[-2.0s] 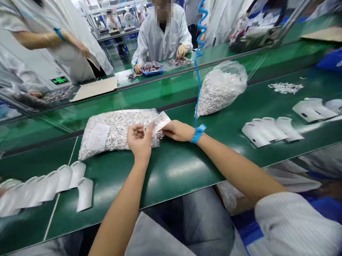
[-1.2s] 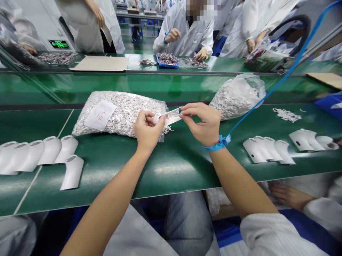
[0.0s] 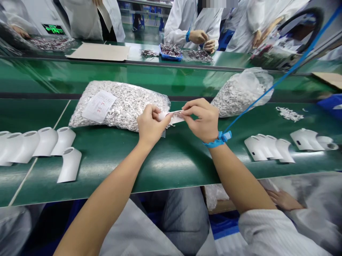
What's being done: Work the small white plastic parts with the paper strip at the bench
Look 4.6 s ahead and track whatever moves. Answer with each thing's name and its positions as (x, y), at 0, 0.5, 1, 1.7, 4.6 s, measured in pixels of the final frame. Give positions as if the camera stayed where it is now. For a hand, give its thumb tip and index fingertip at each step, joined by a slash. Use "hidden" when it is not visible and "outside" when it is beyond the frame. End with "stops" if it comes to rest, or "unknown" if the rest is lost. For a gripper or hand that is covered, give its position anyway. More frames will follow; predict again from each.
white curved plastic housing: (172, 117) (171, 122) (169, 120) (172, 121) (196, 153)
left hand: (172, 115)/(158, 115) (174, 122)/(163, 120) (173, 119)/(162, 117) (172, 121)/(163, 116) (187, 157)/(179, 142)
right hand: (181, 112)/(182, 117) (182, 117)/(180, 119) (181, 117)/(178, 117) (181, 117)/(180, 118) (174, 119)/(172, 120)

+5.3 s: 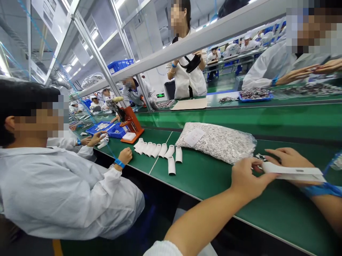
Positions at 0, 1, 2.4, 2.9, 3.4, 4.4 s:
white curved plastic housing: (292, 173) (282, 161) (284, 151) (278, 147) (263, 144) (263, 150)
left hand: (278, 175)/(264, 163) (270, 164)/(258, 157) (276, 152)/(255, 142) (269, 148)/(250, 141) (256, 144)/(240, 138) (258, 146)/(244, 143)

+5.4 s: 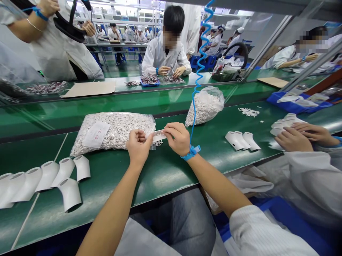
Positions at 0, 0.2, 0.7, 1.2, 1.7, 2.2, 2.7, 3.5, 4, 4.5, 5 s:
left hand: (153, 134)/(143, 134) (153, 134)/(143, 134) (157, 135)/(145, 131) (161, 137)/(148, 131) (159, 136)/(145, 130) (159, 136)/(143, 132) (158, 140)/(144, 134) (157, 142)/(144, 136) (154, 140)/(141, 134) unknown

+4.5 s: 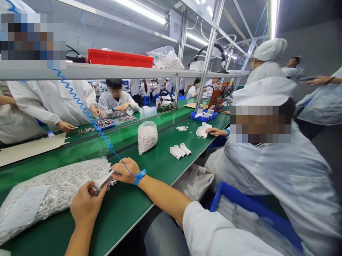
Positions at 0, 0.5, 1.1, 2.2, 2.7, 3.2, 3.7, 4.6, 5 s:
white curved plastic housing: (104, 180) (104, 180) (106, 185) hidden (41, 255) outside stops
white curved plastic housing: (175, 153) (175, 153) (175, 153) (175, 153) (175, 153) (175, 153) (175, 153) (141, 183) (137, 188)
right hand: (110, 176)/(112, 169) (112, 174)/(109, 172) (115, 174)/(111, 170) (91, 250)/(94, 236) (98, 213)/(96, 206) (107, 182)/(110, 183) (166, 165)/(166, 165) (139, 186)/(134, 186) (113, 184)/(112, 179)

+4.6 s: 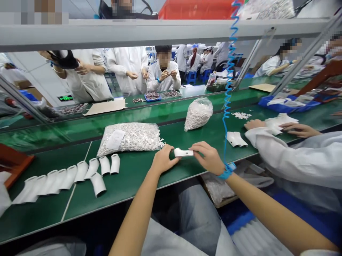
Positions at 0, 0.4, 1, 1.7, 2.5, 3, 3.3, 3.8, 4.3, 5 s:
white curved plastic housing: (183, 153) (179, 155) (174, 146) (175, 151) (175, 152) (176, 153) stops
left hand: (177, 157)/(174, 151) (172, 156)/(168, 158) (169, 149)/(165, 155) (172, 152)/(167, 157) (173, 154)/(169, 157) (174, 153)/(169, 157) (175, 155)/(169, 157) stops
right hand: (196, 151)/(190, 151) (167, 144)/(165, 140) (180, 132)/(178, 133) (183, 148)/(179, 147) (182, 151)/(178, 150) (182, 151)/(178, 150) (182, 152)/(178, 153) (181, 151)/(179, 152) (181, 151)/(180, 153) (182, 151)/(178, 149)

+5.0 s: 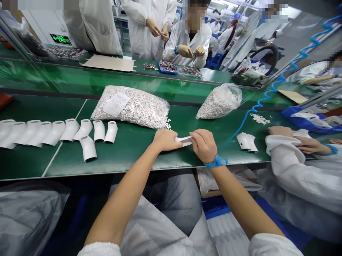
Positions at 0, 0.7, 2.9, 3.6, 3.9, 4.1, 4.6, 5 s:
white curved plastic housing: (184, 141) (184, 145) (131, 133) stops
white curved plastic housing: (244, 142) (244, 142) (244, 142) (247, 138) (208, 141) (192, 136) (186, 125) (184, 124)
left hand: (182, 143)/(174, 143) (181, 143)/(173, 144) (189, 146)/(184, 144) (189, 144)/(185, 144) (196, 149)/(193, 136) (193, 139)/(187, 138) (185, 124)/(178, 130) (183, 123)/(176, 130)
right hand: (193, 138)/(188, 135) (191, 144)/(188, 136) (240, 154)/(236, 148) (253, 146)/(248, 144) (228, 139)/(221, 137) (212, 130)/(206, 129) (169, 124)/(172, 127) (175, 119)/(174, 120)

